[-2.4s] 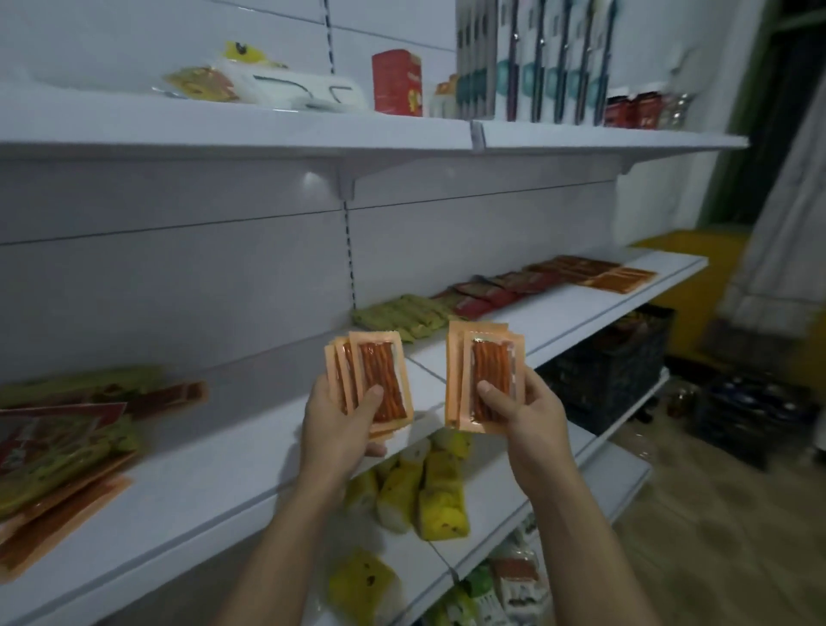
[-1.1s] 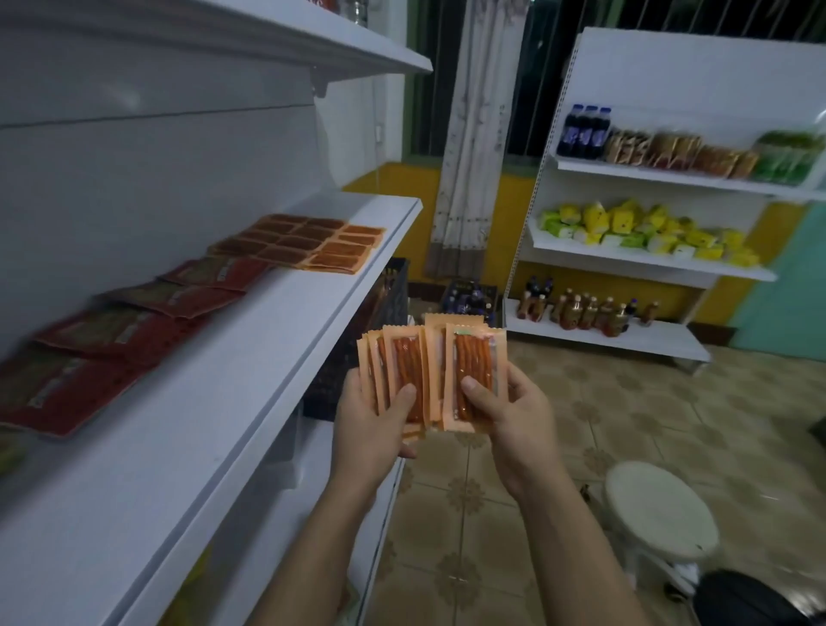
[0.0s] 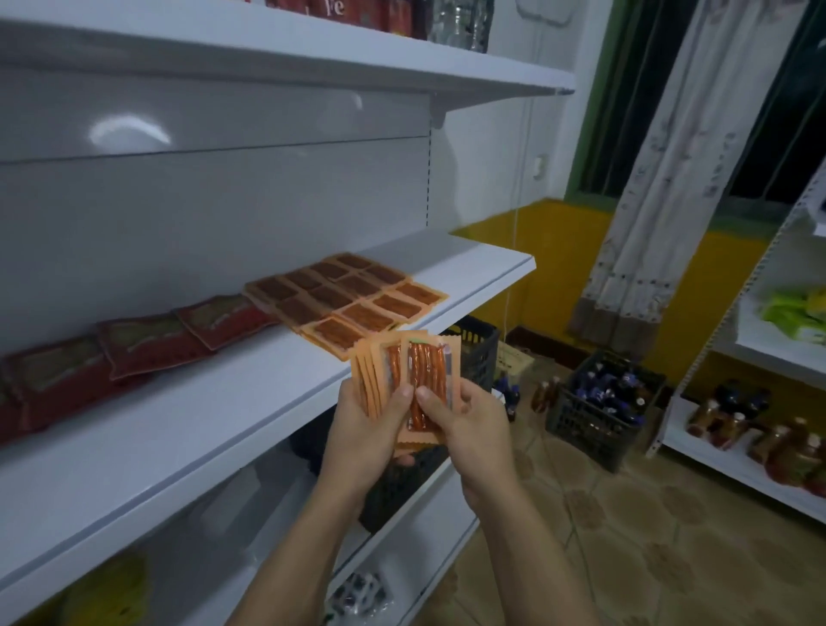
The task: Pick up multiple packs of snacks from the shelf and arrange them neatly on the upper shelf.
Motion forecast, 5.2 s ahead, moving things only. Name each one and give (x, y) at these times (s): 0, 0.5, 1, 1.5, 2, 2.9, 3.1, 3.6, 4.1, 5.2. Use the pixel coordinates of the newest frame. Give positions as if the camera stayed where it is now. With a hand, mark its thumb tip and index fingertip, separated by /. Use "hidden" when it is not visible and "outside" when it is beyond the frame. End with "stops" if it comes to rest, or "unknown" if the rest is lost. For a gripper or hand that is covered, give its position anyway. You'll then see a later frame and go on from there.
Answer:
stack of orange snack packets: (394, 385) (350, 298) (333, 285) (361, 278) (383, 271) (360, 276) (359, 275) (329, 266) (224, 257) (257, 246)
orange snack packet: hidden (401, 286) (408, 284) (394, 307) stops
orange snack packet: hidden hidden hidden hidden (376, 263) (411, 297) (414, 294) hidden hidden hidden
orange snack packet: hidden hidden hidden hidden hidden hidden hidden (342, 256) (279, 260) hidden
left hand: (414, 380)/(400, 370) (361, 295)/(346, 291) (341, 273)/(317, 283) (370, 271)/(348, 276) (398, 257)/(384, 264) (374, 270)/(354, 278) (372, 269)/(351, 279) (340, 249)/(336, 259) (234, 255)/(238, 248) (267, 242)/(270, 241)
right hand: (422, 389)/(418, 381) (400, 283)/(394, 285) (410, 278)/(406, 250) (394, 303)/(390, 295) (395, 259)/(386, 240) (418, 289)/(410, 280) (418, 278)/(408, 267) (341, 261)/(325, 236) (279, 264)/(271, 250) (282, 233)/(275, 211)

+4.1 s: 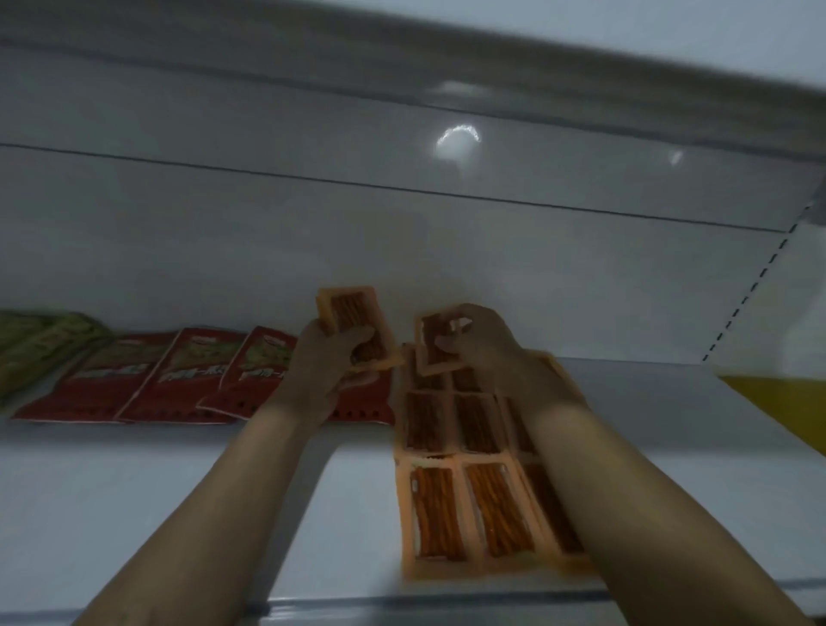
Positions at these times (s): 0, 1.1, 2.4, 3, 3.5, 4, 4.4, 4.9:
stack of orange snack packets: (356, 328) (408, 325) (444, 324) (443, 329) (459, 341) (473, 359) (472, 364) (475, 367)
orange snack packet: hidden (449, 302) (470, 367) stops
orange snack packet: hidden hidden (484, 321) (518, 362) (512, 370) stops
orange snack packet: hidden hidden hidden hidden hidden (571, 348) (556, 367) (548, 370)
left hand: (370, 329)/(377, 323) (421, 324)/(428, 324) (470, 327)/(471, 324) (451, 341)/(444, 334) (465, 350)/(448, 344) (481, 367)/(481, 357) (482, 370)/(465, 359) (486, 370)/(464, 359)
right hand: (436, 347)/(438, 325) (453, 316)/(464, 282) (491, 323)/(499, 304) (517, 359)/(529, 337) (512, 336)/(512, 340) (567, 351)/(581, 328) (549, 371)/(551, 360) (551, 355)/(547, 345)

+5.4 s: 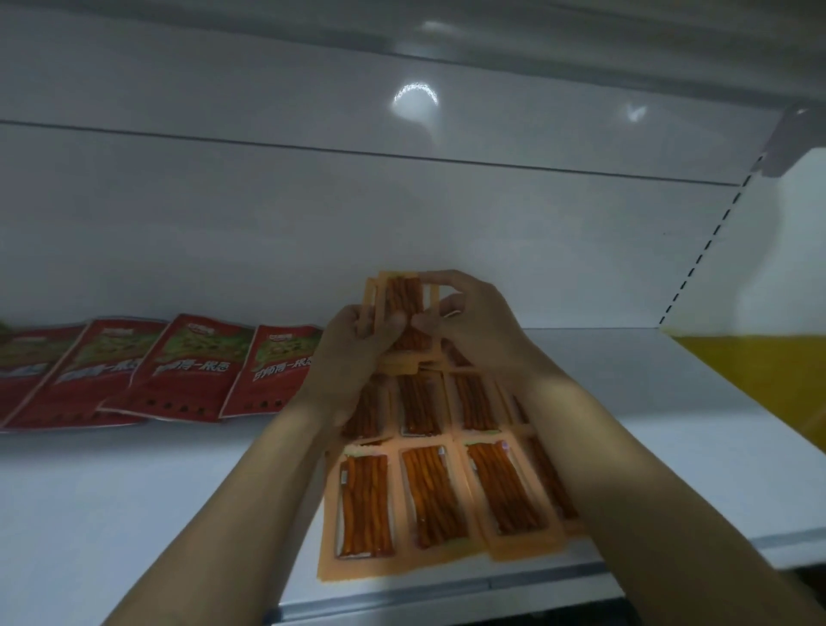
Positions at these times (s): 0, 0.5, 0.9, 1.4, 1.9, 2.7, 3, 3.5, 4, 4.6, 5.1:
stack of orange snack packets: (394, 325) (300, 344) (320, 365) (356, 405) (356, 406) hidden hidden hidden hidden hidden hidden
orange snack packet: (410, 314) (363, 393) (354, 419) hidden hidden hidden hidden hidden hidden hidden hidden
orange snack packet: hidden hidden hidden (417, 382) (403, 402) (418, 447) (426, 474) hidden hidden hidden hidden
left hand: (403, 311)/(397, 316) (298, 344)/(301, 342) (324, 365)/(323, 369) (356, 384)/(365, 362) (367, 413)/(381, 394) (269, 440)/(247, 386) outside unknown
right hand: (411, 317)/(417, 276) (364, 389)/(366, 358) (369, 366)/(372, 354) (423, 369)/(420, 351) (413, 396)/(416, 390) (294, 422)/(315, 330) (0, 575)/(39, 395) unknown

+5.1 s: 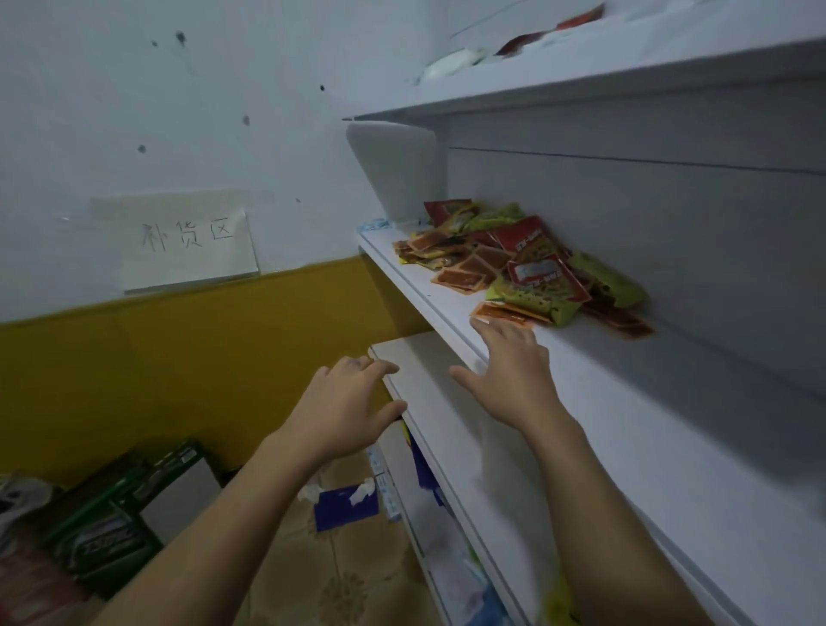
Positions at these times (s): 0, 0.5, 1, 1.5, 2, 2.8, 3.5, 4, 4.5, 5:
bunch of orange snack packets: (461, 279) (461, 279) (461, 279) (471, 279) (466, 275) (464, 257) (445, 252) (444, 254) (441, 248) (449, 258)
orange snack packet: hidden hidden hidden hidden hidden hidden (469, 268) (482, 256) (443, 243) hidden
left hand: (409, 396)/(400, 357) (446, 335)/(440, 308) (450, 287)/(451, 272) (464, 275)/(468, 264) (461, 277)/(463, 269) (455, 265)/(445, 240) (444, 253)/(443, 249) (443, 258)/(442, 250) (442, 246)/(447, 244) (447, 258)/(447, 253)
right hand: (449, 360)/(474, 311) (468, 321)/(489, 285) (461, 280)/(477, 255) (475, 268)/(491, 255) (458, 273)/(480, 259) (468, 251)/(470, 247) (470, 262)/(474, 252) (481, 258)/(487, 258) (456, 250)/(457, 255) (478, 282)/(498, 269)

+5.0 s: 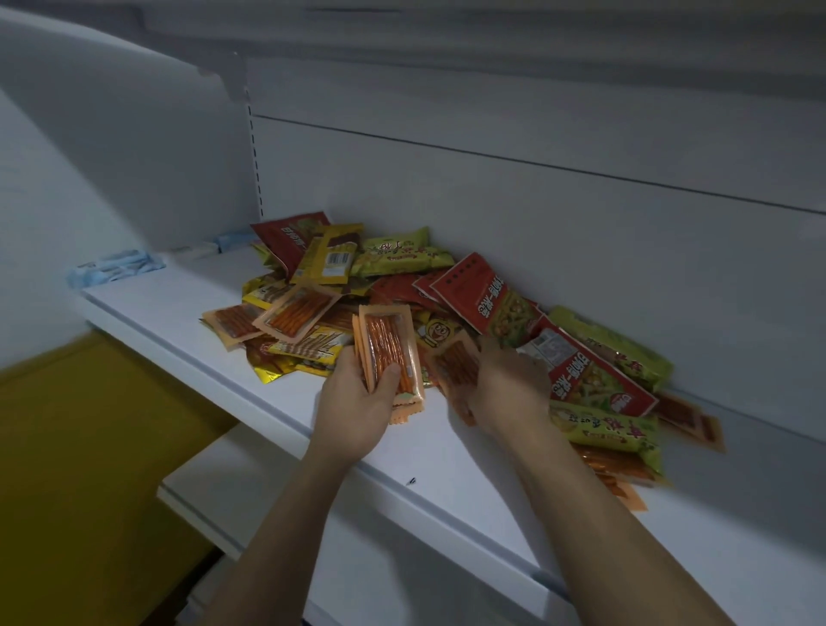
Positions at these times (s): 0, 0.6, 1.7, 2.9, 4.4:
bunch of orange snack packets: (388, 358) (386, 356) (232, 345) (237, 360) outside
orange snack packet: (457, 368) (466, 312) hidden hidden hidden
left hand: (393, 363)/(379, 346) (392, 360)/(381, 345) (240, 343)/(230, 340) (245, 351)/(233, 351) outside
right hand: (452, 390)/(485, 363) (473, 315)/(465, 315) (285, 295)/(322, 300) (342, 334)/(362, 321) outside

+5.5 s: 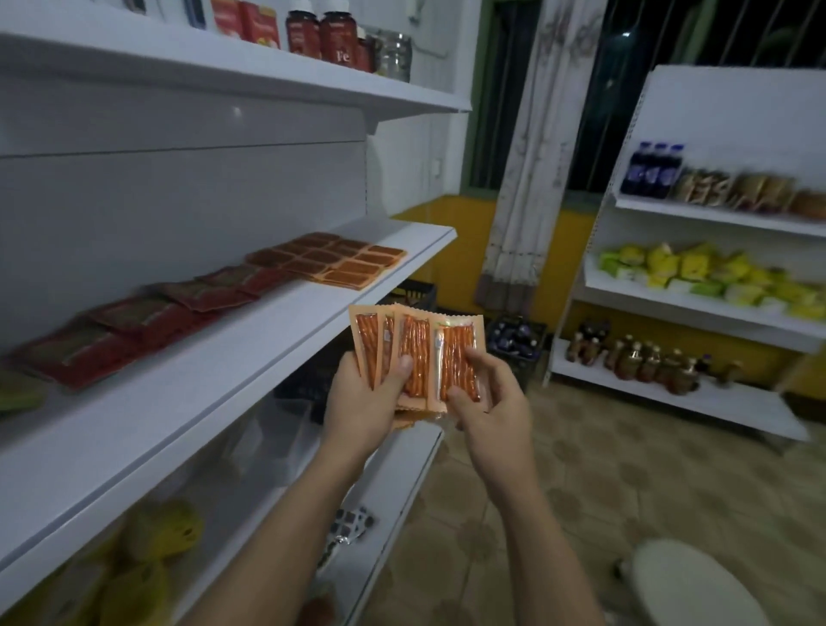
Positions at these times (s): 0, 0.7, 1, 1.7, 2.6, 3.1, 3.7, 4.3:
bunch of orange snack packets: (408, 360) (361, 270) (335, 256) (329, 238) (342, 234) (349, 230) (343, 231) (350, 231)
orange snack packet: (460, 361) (402, 271) (383, 252) (343, 244) (341, 251) (352, 242) (367, 230) (367, 230)
left hand: (409, 357)/(392, 349) (370, 262)/(358, 267) (343, 254)/(334, 254) (336, 232)/(322, 241) (346, 226)/(332, 236) (355, 220)/(345, 229) (346, 223)/(340, 229) (350, 225)/(346, 226)
right hand: (452, 389)/(462, 351) (402, 273)/(400, 260) (389, 256)/(384, 243) (340, 237)/(340, 239) (337, 251)/(334, 255) (359, 226)/(341, 217) (362, 232)/(355, 225) (359, 228)/(358, 232)

